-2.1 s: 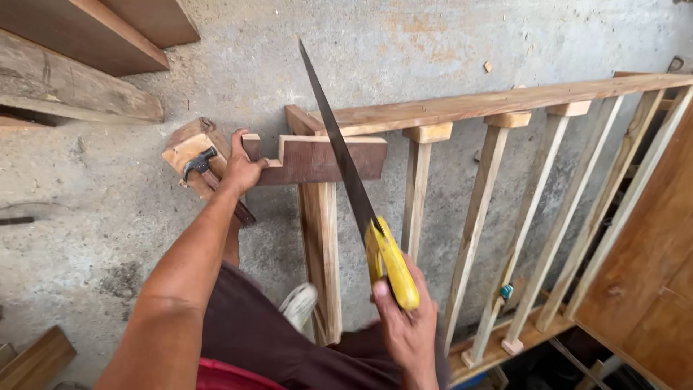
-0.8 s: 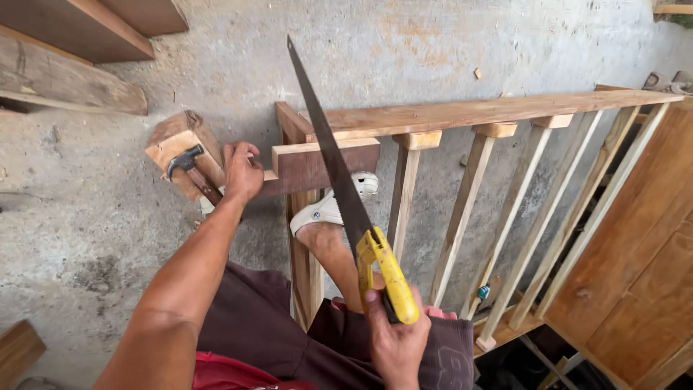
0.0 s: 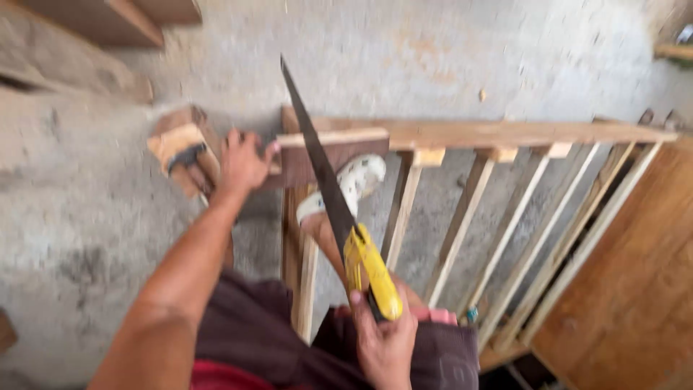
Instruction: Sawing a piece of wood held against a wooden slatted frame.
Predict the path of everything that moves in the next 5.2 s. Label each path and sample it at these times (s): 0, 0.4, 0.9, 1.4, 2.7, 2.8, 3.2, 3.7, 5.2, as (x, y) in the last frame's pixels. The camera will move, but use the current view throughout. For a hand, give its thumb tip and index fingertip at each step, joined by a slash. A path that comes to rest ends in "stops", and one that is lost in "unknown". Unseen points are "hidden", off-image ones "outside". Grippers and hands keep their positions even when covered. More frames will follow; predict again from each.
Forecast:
hand saw with yellow handle: (335, 204) (325, 204) (332, 209) (324, 214) (330, 231) (330, 228) (322, 222) (293, 132) (300, 186)
notched dark brown wooden board: (316, 158) (316, 164) (320, 166) (320, 166) (318, 161) (316, 143) (312, 165) (309, 164) (315, 171)
left hand: (277, 136)/(259, 132) (293, 147)/(271, 156) (288, 144)/(272, 164) (300, 149)/(274, 162) (294, 134)/(261, 144) (293, 136)/(263, 145) (292, 141)/(264, 151) (249, 136)/(243, 140) (256, 148)/(253, 150)
right hand: (354, 292)/(368, 271) (344, 282)/(360, 263) (350, 292)/(359, 277) (341, 295)/(349, 285) (348, 323)/(350, 312) (352, 322)/(359, 309) (344, 309)/(352, 288) (313, 192)/(327, 186) (323, 255)/(328, 229)

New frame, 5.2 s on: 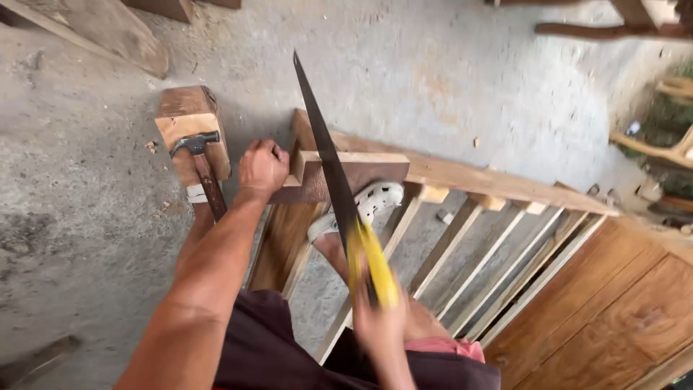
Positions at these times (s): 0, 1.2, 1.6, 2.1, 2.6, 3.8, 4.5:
hand saw with yellow handle: (342, 200) (323, 102) (322, 114) (319, 100) (329, 124) (327, 159) (339, 146)
notched dark brown wooden board: (334, 177) (332, 154) (333, 165) (329, 147) (331, 148) (334, 177) (336, 127)
left hand: (278, 143)/(273, 143) (276, 138)/(273, 136) (277, 130)/(274, 129) (277, 144)/(274, 146) (277, 159)/(271, 167) (279, 157)/(275, 160) (276, 155)/(273, 158)
right hand: (358, 274)/(365, 249) (334, 198)/(344, 189) (332, 179)/(340, 169) (329, 161)/(333, 157) (338, 223)/(349, 211) (334, 232)/(344, 223) (363, 266)/(364, 241)

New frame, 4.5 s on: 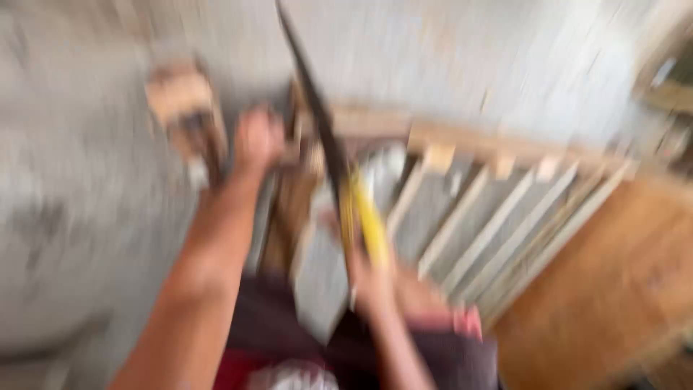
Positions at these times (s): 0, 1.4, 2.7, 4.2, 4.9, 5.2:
hand saw with yellow handle: (334, 157) (355, 256) (332, 168) (336, 224) (335, 209) (331, 226)
notched dark brown wooden board: (331, 139) (329, 174) (333, 160) (328, 174) (328, 172) (327, 192)
left hand: (275, 169)/(273, 171) (275, 158)/(269, 157) (282, 175)/(277, 170) (282, 144)/(276, 150) (275, 159)/(268, 161) (277, 159)/(268, 162)
right hand: (362, 272)/(362, 248) (382, 325)/(395, 302) (353, 242)/(363, 222) (342, 219)/(349, 214) (350, 285)/(352, 254) (325, 200)/(339, 188)

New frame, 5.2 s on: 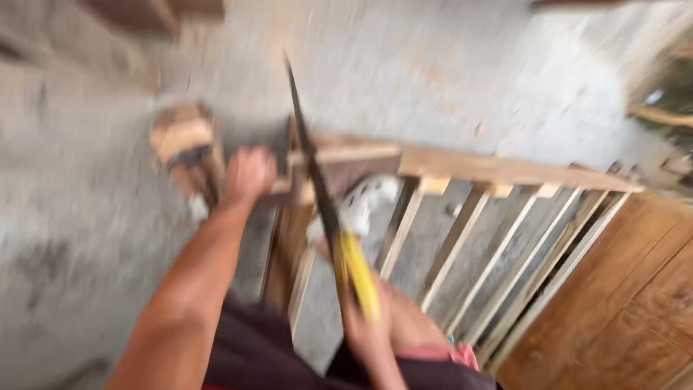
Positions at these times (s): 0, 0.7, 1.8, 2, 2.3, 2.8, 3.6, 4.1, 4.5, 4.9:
hand saw with yellow handle: (326, 206) (332, 215) (311, 130) (302, 138) (299, 116) (312, 111) (338, 207) (346, 228) (363, 258) (311, 119)
notched dark brown wooden board: (325, 173) (328, 172) (337, 168) (335, 163) (332, 148) (329, 152) (329, 160) (327, 161) (331, 180) (325, 139)
left hand: (271, 142)/(264, 146) (272, 154)/(267, 154) (292, 154)/(257, 134) (287, 165)/(249, 143) (272, 159)/(263, 138) (281, 150)/(273, 131) (277, 170)/(271, 146) (280, 175)/(269, 148) (281, 180)/(272, 155) (284, 189)/(281, 161)
right hand: (318, 180)/(332, 167) (355, 296)/(362, 276) (327, 193)/(335, 189) (324, 199)/(334, 189) (327, 191)/(334, 187) (329, 181)/(336, 174) (365, 276)/(374, 253) (368, 298)/(369, 260) (330, 161)/(340, 154) (344, 213)/(360, 192)

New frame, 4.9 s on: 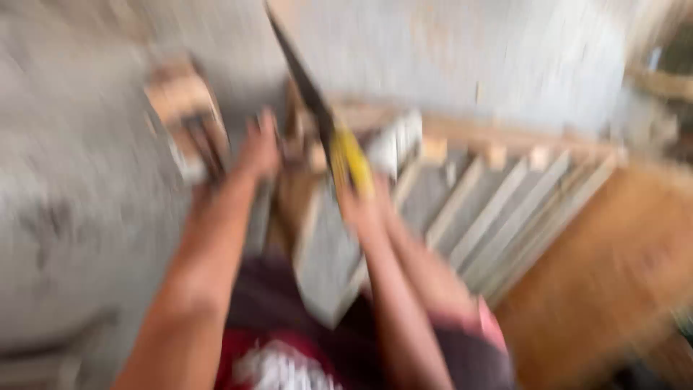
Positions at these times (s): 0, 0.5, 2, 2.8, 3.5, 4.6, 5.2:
hand saw with yellow handle: (324, 119) (315, 99) (315, 118) (325, 98) (331, 171) (339, 236) (351, 221)
notched dark brown wooden board: (330, 139) (330, 137) (333, 157) (340, 145) (333, 156) (329, 163) (331, 137)
left hand: (289, 186)/(286, 158) (288, 166)/(276, 143) (293, 183)/(287, 161) (286, 152)/(279, 129) (287, 145)/(277, 119) (280, 154)/(276, 130) (283, 140)/(276, 119)
right hand: (353, 210)/(368, 191) (338, 187)/(347, 180) (327, 156)/(337, 149) (331, 157)/(340, 146) (349, 164)/(354, 155) (354, 176)/(357, 160) (339, 164)/(349, 147)

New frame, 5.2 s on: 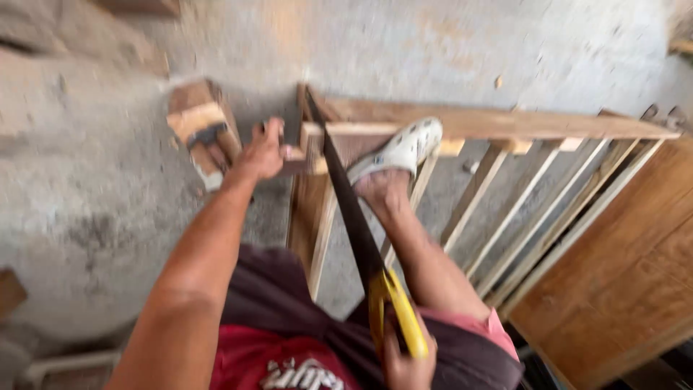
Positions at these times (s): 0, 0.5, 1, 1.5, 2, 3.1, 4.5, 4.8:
hand saw with yellow handle: (360, 236) (358, 232) (329, 129) (337, 134) (363, 246) (364, 255) (338, 177) (344, 171)
notched dark brown wooden board: (338, 149) (337, 148) (340, 160) (345, 171) (345, 166) (346, 164) (342, 173) (353, 168)
left hand: (288, 155)/(281, 134) (293, 153)/(284, 129) (294, 161)/(288, 134) (297, 168)/(309, 143) (289, 192)/(297, 161) (292, 190)/(299, 162) (286, 166)/(293, 155) (291, 188)/(301, 162)
right hand: (345, 178)/(355, 159) (359, 151)/(374, 133) (336, 186)/(341, 177) (349, 184)/(360, 179) (349, 171)/(359, 166) (371, 190)/(368, 180) (359, 193)/(363, 187) (379, 188)/(379, 186)

